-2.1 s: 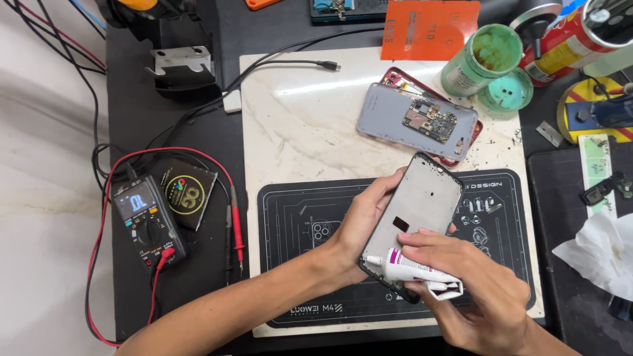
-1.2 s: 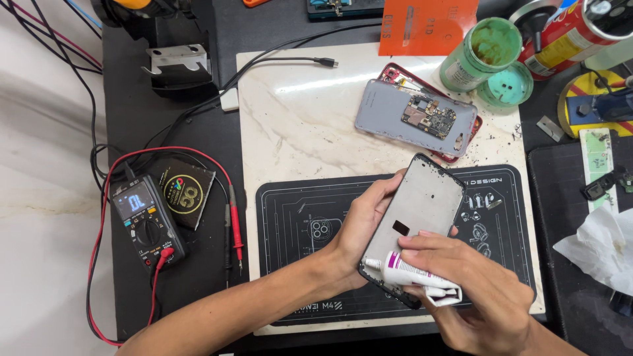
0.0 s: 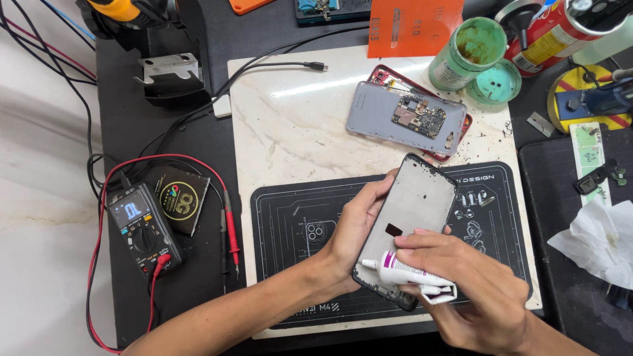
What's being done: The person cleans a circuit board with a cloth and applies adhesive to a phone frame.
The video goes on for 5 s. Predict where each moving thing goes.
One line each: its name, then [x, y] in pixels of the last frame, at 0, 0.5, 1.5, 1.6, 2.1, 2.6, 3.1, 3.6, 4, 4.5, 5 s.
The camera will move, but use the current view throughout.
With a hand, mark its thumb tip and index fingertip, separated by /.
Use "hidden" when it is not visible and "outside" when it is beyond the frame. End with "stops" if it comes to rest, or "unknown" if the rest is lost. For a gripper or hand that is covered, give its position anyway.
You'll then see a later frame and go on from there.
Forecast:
black phone frame with gray metal plate: [405, 229] [404, 231] [405, 232] [405, 233] [405, 233] [405, 235] [405, 236] [404, 238] [404, 239] [404, 240] [400, 251]
white and purple adhesive tube: [408, 274] [409, 271] [410, 270] [410, 270] [412, 266] [412, 267] [414, 263] [414, 264] [414, 266] [414, 267] [439, 232]
left hand: [388, 177]/[428, 184] [386, 179]/[424, 181] [387, 179]/[426, 180] [387, 178]/[425, 181] [388, 178]/[425, 178] [388, 182]/[424, 179] [387, 183]/[424, 179] [386, 185]/[422, 179] [386, 186]/[422, 181] [385, 189]/[423, 185] [387, 180]/[447, 203]

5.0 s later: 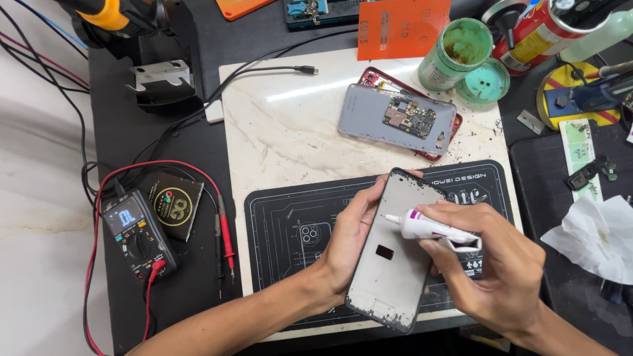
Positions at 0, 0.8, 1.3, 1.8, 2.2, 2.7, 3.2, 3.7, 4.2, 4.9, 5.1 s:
white and purple adhesive tube: [432, 229] [429, 227] [427, 231] [426, 232] [426, 232] [426, 235] [424, 236] [423, 240] [423, 240] [421, 245] [421, 246]
left hand: [381, 179]/[441, 201] [381, 184]/[426, 185] stops
right hand: [426, 238]/[438, 216] [420, 238]/[433, 214] [419, 240]/[432, 216] [418, 242]/[431, 215] [418, 243]/[430, 218] [418, 246]/[429, 219] [417, 246]/[429, 219] [417, 249]/[426, 221] stops

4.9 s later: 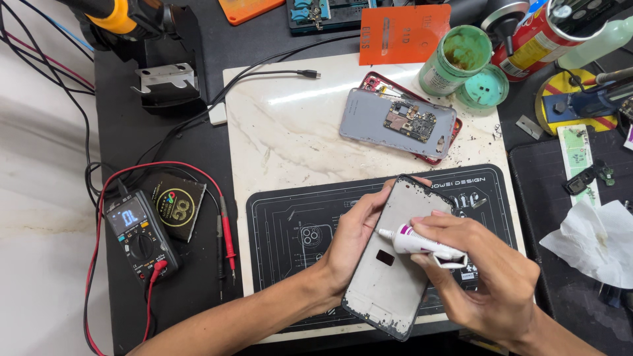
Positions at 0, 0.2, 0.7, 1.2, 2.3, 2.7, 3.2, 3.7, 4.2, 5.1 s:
white and purple adhesive tube: [422, 244] [422, 245] [421, 247] [423, 243] [420, 250] [420, 249] [419, 249] [418, 253] [416, 254] [414, 261]
right hand: [416, 250]/[424, 224] [416, 252]/[425, 224] [414, 254]/[422, 226] [416, 251]/[425, 224] [414, 255]/[422, 229] [413, 257]/[422, 229] [413, 258]/[421, 230] [412, 260]/[419, 234] [410, 260]/[417, 234] [407, 266]/[414, 239]

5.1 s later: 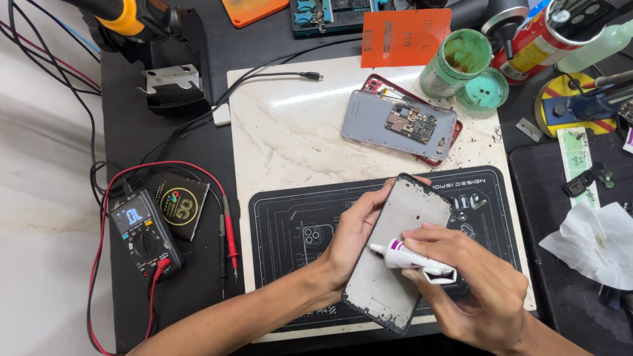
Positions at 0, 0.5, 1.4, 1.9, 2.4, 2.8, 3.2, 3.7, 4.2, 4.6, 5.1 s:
white and purple adhesive tube: [413, 260] [414, 259] [413, 263] [412, 265] [414, 261] [411, 267] [410, 270] [410, 271] stops
right hand: [407, 266]/[414, 238] [408, 266]/[415, 236] [406, 268]/[414, 239] [405, 268]/[413, 241] [408, 267]/[416, 238] [403, 271]/[411, 241] [401, 271]/[410, 246] [401, 274]/[410, 249] [400, 277]/[408, 252] [398, 280]/[408, 254] [397, 282]/[405, 255]

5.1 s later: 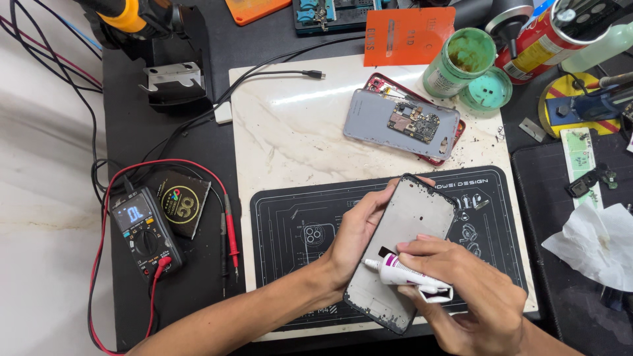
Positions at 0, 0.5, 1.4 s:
black phone frame with gray metal plate: [400, 253] [400, 254] [373, 254]
white and purple adhesive tube: [408, 275] [408, 277] [436, 195]
left hand: [390, 187]/[431, 190] [390, 188]/[431, 189] [326, 191]/[354, 187]
right hand: [399, 281]/[406, 255] [399, 281]/[407, 255] [433, 216]/[430, 183]

